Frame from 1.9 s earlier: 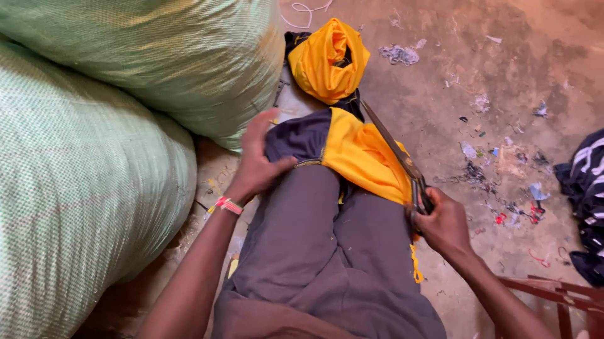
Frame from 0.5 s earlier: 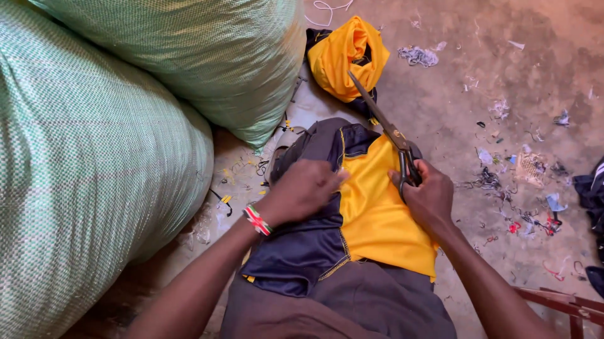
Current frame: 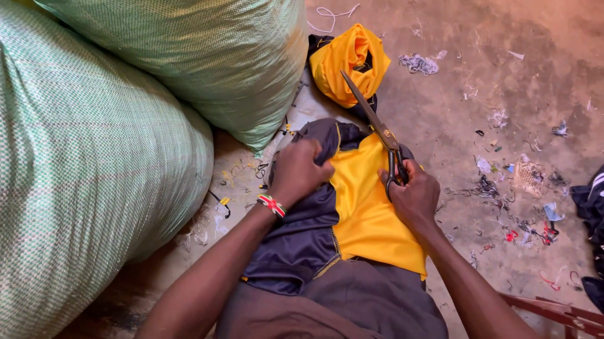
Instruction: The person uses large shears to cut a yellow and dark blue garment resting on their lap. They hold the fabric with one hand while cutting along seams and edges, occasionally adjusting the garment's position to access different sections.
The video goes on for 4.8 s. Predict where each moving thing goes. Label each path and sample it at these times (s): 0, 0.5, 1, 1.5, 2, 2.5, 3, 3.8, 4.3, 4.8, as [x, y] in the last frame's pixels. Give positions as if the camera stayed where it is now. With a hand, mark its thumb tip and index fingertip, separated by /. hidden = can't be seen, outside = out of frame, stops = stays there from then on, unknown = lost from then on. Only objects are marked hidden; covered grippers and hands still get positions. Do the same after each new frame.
large metal shears with black handles: [388, 138] [470, 136] outside [387, 141] [405, 152] [421, 176] [412, 171] [407, 173] [410, 175] [395, 168]
yellow and dark blue V-neck jersey: [340, 207] [390, 211] [450, 187] [351, 170] [360, 156] [365, 149] stops
left hand: [333, 165]/[316, 160] [395, 161]/[399, 99] [406, 128]/[420, 129] [328, 160]/[327, 131] [349, 141]/[352, 140] [338, 134]/[342, 122] [341, 131]/[340, 126] [341, 136]/[336, 129] stops
right hand: [381, 172]/[396, 178] [432, 188]/[446, 186] [552, 132]/[581, 124] [384, 183]/[402, 182] [402, 192]/[423, 192] [434, 217]/[466, 207] [427, 210]/[454, 196] [431, 212]/[454, 199] [433, 214]/[456, 205] [429, 209]/[439, 196]

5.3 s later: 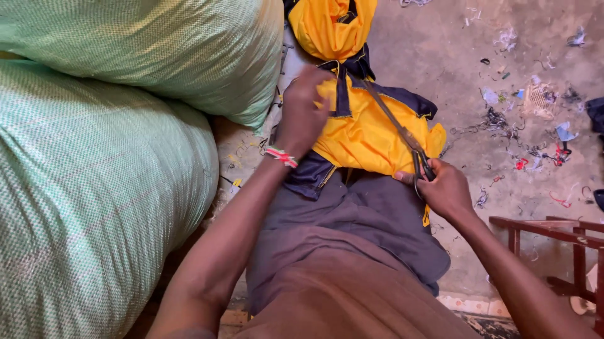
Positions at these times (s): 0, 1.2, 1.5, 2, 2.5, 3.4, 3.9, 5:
large metal shears with black handles: [409, 138] [409, 138] [402, 134] [397, 131] [441, 154] [383, 140] [380, 144] [316, 88]
yellow and dark blue V-neck jersey: [359, 135] [364, 130] [361, 130] [353, 135] [366, 162] [360, 158] [359, 163] [343, 148]
left hand: [329, 95]/[335, 76] [341, 100]/[339, 101] [332, 91]/[322, 100] [298, 93]/[294, 99] [298, 153]/[284, 140] [296, 131]/[298, 134] [294, 136]/[295, 138] [293, 131]/[285, 123]
right hand: [401, 181]/[422, 184] [415, 181]/[446, 174] [417, 180]/[426, 171] [399, 177]/[413, 173] [438, 201]/[464, 203] [399, 181]/[428, 178] [421, 183]/[437, 177] [326, 148]/[339, 146]

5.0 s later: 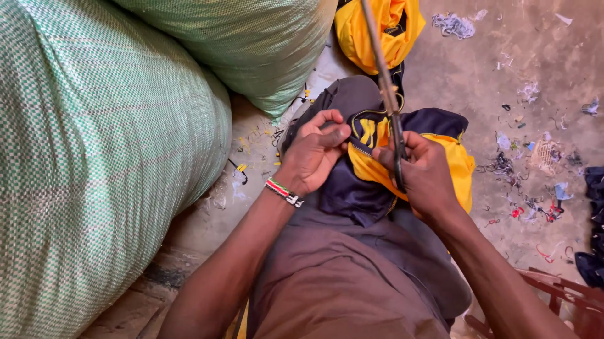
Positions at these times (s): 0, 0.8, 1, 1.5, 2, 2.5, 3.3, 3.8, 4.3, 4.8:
large metal shears with black handles: [388, 92] [378, 121] [377, 121] [415, 127] [422, 140] [422, 142] [406, 98] [464, 150] [420, 150] [424, 148]
yellow and dark blue V-neck jersey: [396, 160] [405, 158] [405, 158] [395, 167] [394, 169] [393, 176] [382, 188] [403, 152] [384, 155] [385, 152]
left hand: [350, 128]/[340, 119] [342, 154]/[343, 135] [340, 142]/[344, 141] [285, 103]/[292, 102] [352, 153]/[338, 133] [298, 152]/[301, 150] [349, 143]/[346, 133] [321, 165]/[335, 162] [374, 188]/[378, 196] [358, 173]/[366, 161]
right hand: [378, 154]/[392, 156] [367, 168]/[375, 165] [366, 169]/[372, 166] [409, 182]/[416, 175] [417, 182]/[428, 185] [415, 186]/[426, 187] [408, 144]/[419, 136] [420, 202]/[441, 192] [395, 204]/[410, 192] [399, 202]/[415, 191]

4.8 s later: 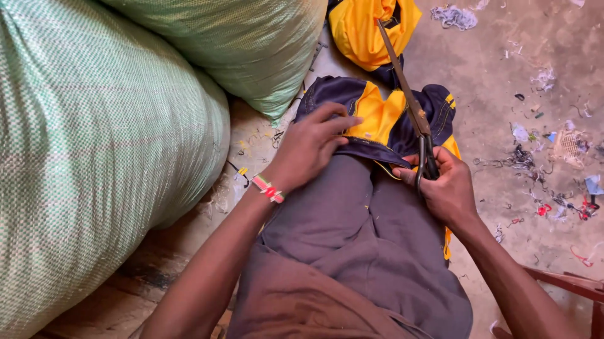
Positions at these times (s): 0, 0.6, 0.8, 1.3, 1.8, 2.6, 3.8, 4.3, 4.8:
large metal shears with black handles: [419, 117] [440, 145] [452, 180] [456, 193] [431, 181] [426, 178] [519, 77] [429, 107] [442, 107]
yellow and dark blue V-neck jersey: [379, 124] [380, 130] [380, 127] [380, 126] [382, 127] [378, 125] [389, 144] [384, 138] [383, 142]
left hand: [349, 140]/[356, 127] [337, 134]/[340, 135] [337, 132]/[338, 133] [336, 135]/[336, 134] [340, 142]/[339, 140] [282, 119]/[283, 114] [317, 99]/[311, 92] [349, 154]/[331, 159] [326, 165]/[324, 121]
right hand: [399, 175]/[415, 163] [434, 205]/[474, 182] [482, 232]/[502, 217] [466, 250]/[510, 242] [458, 228]/[481, 219] [442, 223]/[461, 215] [475, 137]/[494, 126] [407, 156]/[438, 159] [418, 152]/[449, 158]

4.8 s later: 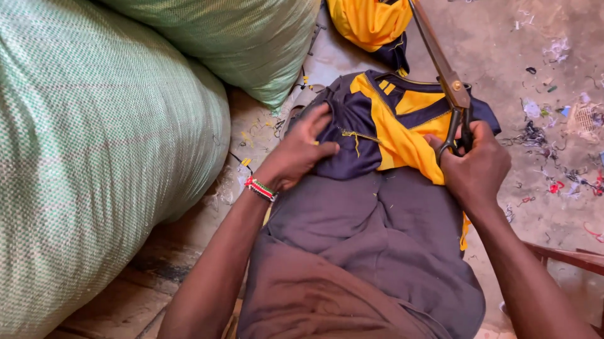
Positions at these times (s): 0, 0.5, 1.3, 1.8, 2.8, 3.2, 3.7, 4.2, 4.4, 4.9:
large metal shears with black handles: [455, 89] [448, 87] [451, 96] [444, 161] [433, 153] [429, 156] [439, 156] [420, 155] [445, 146] [450, 142]
left hand: [333, 153]/[329, 106] [355, 139]/[332, 128] [330, 134]/[334, 135] [329, 131]/[332, 133] [322, 135]/[326, 134] [324, 132]/[326, 131] [322, 129]/[324, 127] [321, 130]/[323, 126] [272, 138]/[272, 113] [340, 117]/[341, 121]
right hand: [429, 137]/[461, 143] [424, 136]/[455, 143] [441, 149]/[475, 142] [479, 214]/[514, 203] [478, 202]/[505, 187] [470, 209]/[507, 190] [466, 213]/[521, 200] [473, 206]/[499, 187] [464, 204]/[516, 202] [447, 203]/[491, 204]

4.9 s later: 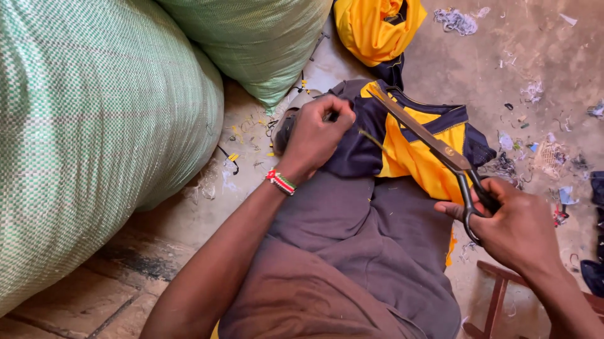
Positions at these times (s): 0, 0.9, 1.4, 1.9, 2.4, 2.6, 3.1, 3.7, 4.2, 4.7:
large metal shears with black handles: [448, 153] [420, 162] [421, 159] [420, 160] [422, 162] [422, 162] [424, 164] [424, 164] [434, 162] [449, 172]
left hand: [350, 117]/[349, 121] [359, 129]/[341, 123] [339, 123]/[342, 123] [334, 135]/[349, 120] [335, 129]/[354, 128] [329, 132]/[352, 133] [347, 127]/[349, 129] [345, 132]/[349, 133] [347, 125]/[347, 125] [344, 128]/[348, 128]
right hand: [441, 210]/[481, 214] [414, 212]/[451, 217] [415, 209]/[452, 215] [413, 210]/[451, 217] [414, 211]/[454, 216] [415, 212]/[454, 218] [418, 212]/[457, 220] [418, 213]/[457, 219] [431, 216]/[469, 222] [458, 236]/[510, 230]

